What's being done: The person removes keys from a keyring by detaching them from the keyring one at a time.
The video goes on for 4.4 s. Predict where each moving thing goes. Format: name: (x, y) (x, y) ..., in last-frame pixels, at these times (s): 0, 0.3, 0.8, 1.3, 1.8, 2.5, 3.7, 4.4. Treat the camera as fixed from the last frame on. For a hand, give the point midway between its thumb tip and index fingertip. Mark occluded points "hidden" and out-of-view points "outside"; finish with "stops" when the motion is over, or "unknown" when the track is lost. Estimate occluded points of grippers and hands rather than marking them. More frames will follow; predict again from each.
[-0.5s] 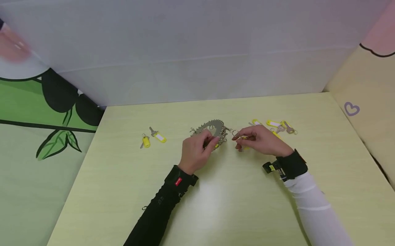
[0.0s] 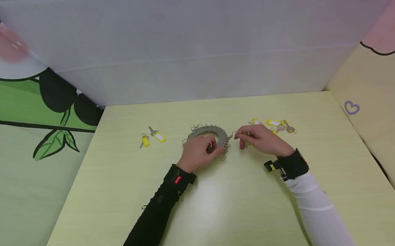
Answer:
key with yellow tag: (243, 139) (237, 143) (241, 143) (243, 142) (236, 143) (228, 144) (224, 144) (224, 142)
left hand: (212, 150) (218, 147) (222, 148) (220, 147) (219, 145) (220, 143) (218, 139) (217, 138)
right hand: (231, 139) (225, 146) (223, 149) (226, 148) (221, 140) (221, 138) stops

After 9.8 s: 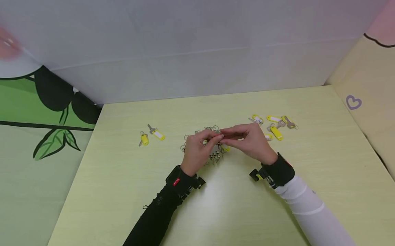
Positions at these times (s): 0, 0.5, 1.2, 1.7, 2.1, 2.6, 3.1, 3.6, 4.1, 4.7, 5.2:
left hand: (217, 138) (215, 138) (215, 138) (214, 137) (215, 137) (215, 137) (215, 137) (213, 135) (211, 134) stops

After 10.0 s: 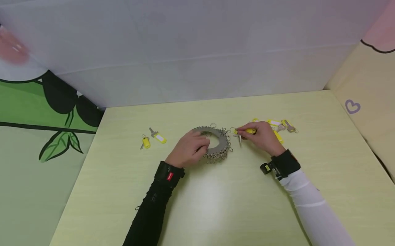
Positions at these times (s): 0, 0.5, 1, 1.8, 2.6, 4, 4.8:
metal keyring disc with many small rings: (209, 142) (203, 140) (199, 139) (200, 145) stops
key with yellow tag: (248, 133) (245, 133) (238, 140) (237, 138) (224, 150) (223, 142) (224, 143)
left hand: (196, 148) (189, 147) (215, 143) (221, 145) (218, 146) (217, 140) (218, 140)
right hand: (232, 133) (232, 135) (223, 142) (222, 140) (218, 144) (219, 138) (221, 138)

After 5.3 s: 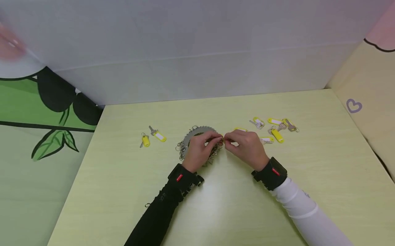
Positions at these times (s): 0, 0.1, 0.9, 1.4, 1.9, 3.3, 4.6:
key with yellow tag: hidden hidden hidden hidden (223, 144) (225, 142) (254, 123)
left hand: (217, 139) (216, 139) (214, 138) (214, 139) (215, 139) (214, 139) (220, 148)
right hand: (220, 140) (220, 140) (215, 138) (215, 139) (214, 139) (215, 141) (253, 119)

